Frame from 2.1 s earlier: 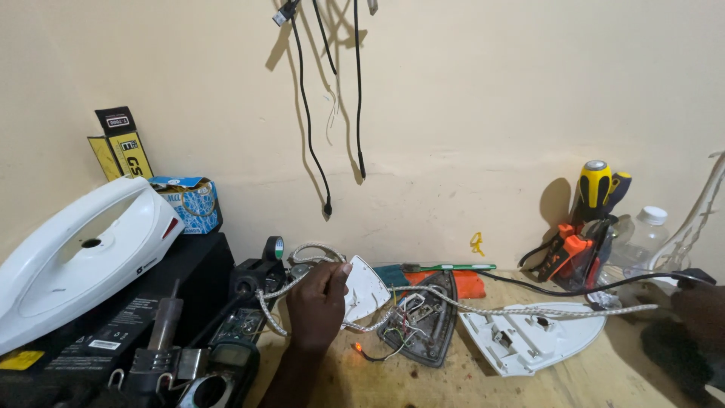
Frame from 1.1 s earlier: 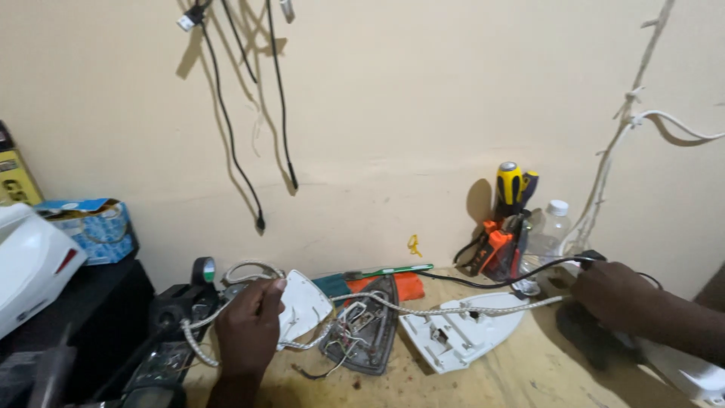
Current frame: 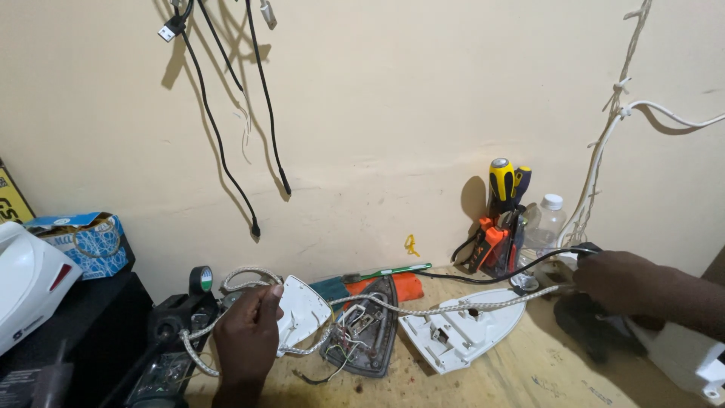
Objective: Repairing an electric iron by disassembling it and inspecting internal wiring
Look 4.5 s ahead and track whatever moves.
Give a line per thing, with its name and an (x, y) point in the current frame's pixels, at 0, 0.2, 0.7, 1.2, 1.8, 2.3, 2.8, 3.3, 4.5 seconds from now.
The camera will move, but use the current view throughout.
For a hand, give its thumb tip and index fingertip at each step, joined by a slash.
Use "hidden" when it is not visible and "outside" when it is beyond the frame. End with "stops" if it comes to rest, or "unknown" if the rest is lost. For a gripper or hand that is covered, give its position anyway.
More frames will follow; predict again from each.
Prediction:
white braided power cord with plug: (365, 297) (365, 296) (361, 296) (354, 283) (340, 277) stops
left hand: (275, 288)/(280, 296) (274, 287)/(281, 294) (276, 288)/(283, 293) (277, 289)/(283, 293) (276, 289)/(282, 292) (276, 289)/(284, 293) (276, 290)/(283, 295) (275, 290)/(283, 295) (286, 256)/(295, 266)
right hand: (603, 298)/(586, 290) (628, 293)/(615, 286) (597, 304)/(594, 292) (503, 242)/(499, 234) (455, 278)/(457, 277) (444, 296)/(406, 289) (408, 306)/(384, 305) (405, 279)/(405, 284) (400, 269)/(391, 272)

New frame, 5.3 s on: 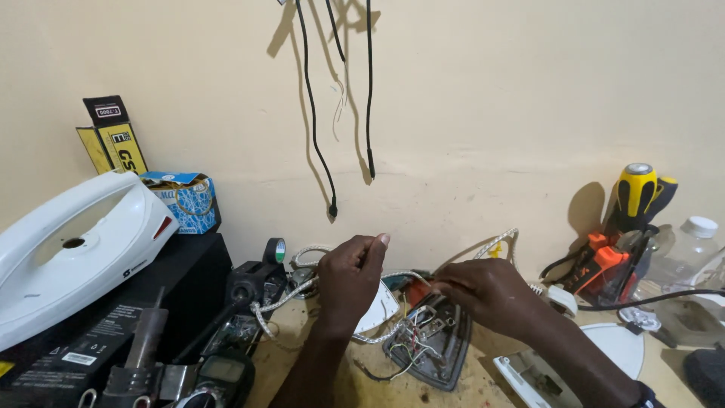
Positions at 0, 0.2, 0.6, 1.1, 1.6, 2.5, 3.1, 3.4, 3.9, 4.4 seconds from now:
white braided power cord with plug: (406, 272) (406, 272) (406, 272) (406, 272) (318, 279) stops
left hand: (384, 237)/(380, 262) (389, 241)/(390, 256) (399, 246)/(390, 270) (408, 253)/(396, 280) (410, 251)/(407, 272) (417, 307)/(415, 301) (414, 310)/(414, 305) (410, 308)/(409, 306) (418, 318)/(412, 312) (419, 320)/(415, 316)
right hand: (435, 289)/(431, 283) (437, 291)/(430, 284) (434, 297)/(427, 295) (421, 313)/(417, 310) (425, 309)/(425, 314) (426, 277)/(426, 298) (419, 304)/(424, 302) (422, 276)/(424, 306) (426, 310)/(427, 314) (436, 321)/(436, 319)

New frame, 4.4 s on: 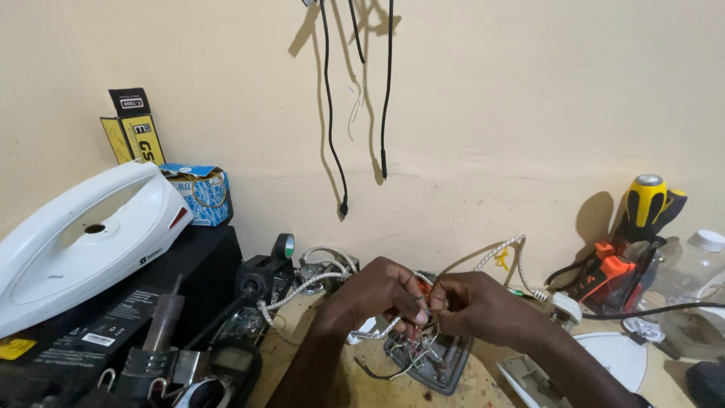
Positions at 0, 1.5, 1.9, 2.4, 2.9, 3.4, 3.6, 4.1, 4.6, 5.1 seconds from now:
white braided power cord with plug: (323, 275) (316, 277) (317, 277) (318, 278) (317, 278) (318, 279) (299, 284) (401, 275) (391, 273) (333, 306)
left hand: (427, 319)/(423, 315) (429, 306)/(423, 300) (429, 308)/(427, 298) (430, 307)/(426, 295) (431, 304)/(427, 297) (428, 298)/(424, 290) (387, 259)/(383, 256) (378, 262)/(378, 261) (386, 268)/(381, 256) (352, 208)/(363, 190)
right hand: (442, 322)/(443, 319) (430, 324)/(428, 323) (436, 327)/(435, 322) (428, 313)/(431, 322) (436, 323)/(439, 321) (435, 319)/(441, 317) (441, 324)/(445, 323) (509, 265)/(525, 275) (527, 275)/(520, 267) (368, 264)/(375, 248)

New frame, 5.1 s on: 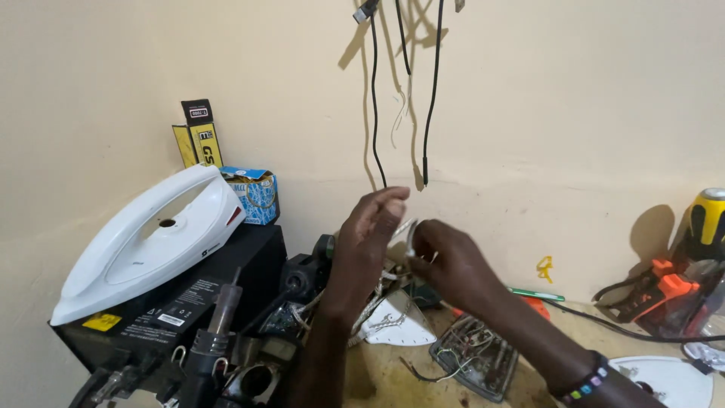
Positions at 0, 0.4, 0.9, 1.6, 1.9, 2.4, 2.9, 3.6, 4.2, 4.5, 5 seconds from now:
grey iron soleplate with wiring: (476, 355) (476, 355) (486, 350) (497, 357) stops
white braided power cord with plug: (374, 304) (380, 314) (341, 300) stops
large white pointed iron cover: (646, 383) (646, 383) (646, 383) (637, 396) (640, 406) (627, 398) stops
left hand: (400, 210)/(409, 193) (382, 259)/(378, 278) (452, 304)/(464, 313) (470, 295)/(479, 312) (470, 291)/(472, 299) (472, 317)/(451, 330) (463, 294)/(461, 316) (455, 305)/(454, 318) (458, 300)/(461, 306) (466, 300)/(464, 310) (464, 277)/(461, 307)
right hand: (409, 264)/(417, 250) (416, 292)/(408, 290) (548, 317)/(543, 323) outside/(583, 364) outside/(587, 367) (524, 316)/(542, 327) (519, 315)/(525, 325) (524, 319)/(492, 314) (509, 315)/(494, 311) (510, 309)/(504, 307) (524, 279)/(519, 276)

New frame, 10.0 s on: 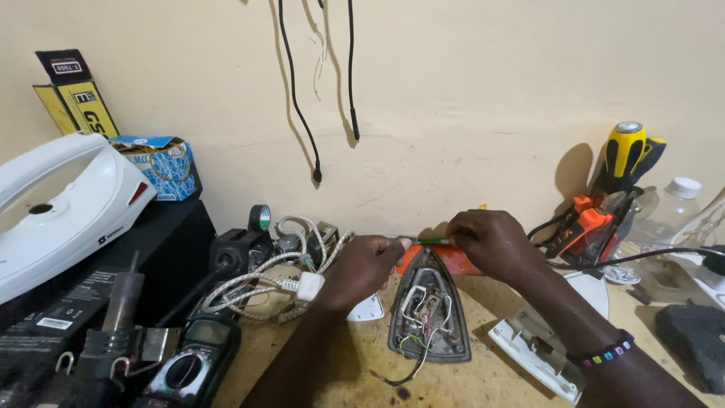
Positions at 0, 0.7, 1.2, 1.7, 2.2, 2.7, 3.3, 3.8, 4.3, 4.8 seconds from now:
grey iron soleplate with wiring: (428, 312) (428, 312) (428, 311) (411, 313) (430, 251) (433, 245) (433, 247) stops
left hand: (401, 242)/(400, 267) (402, 241)/(401, 267) (401, 242)/(401, 268) (398, 235)/(401, 260) (347, 197)/(381, 210) (424, 252)/(412, 207) (408, 241)/(404, 206) (414, 240)/(408, 208) (424, 245)/(411, 213) (421, 241)/(408, 211)
right hand: (457, 236)/(449, 236) (435, 277)/(428, 276) (429, 308)/(423, 304) (422, 283)/(423, 283) (438, 237)/(434, 236) (445, 223)/(442, 223) stops

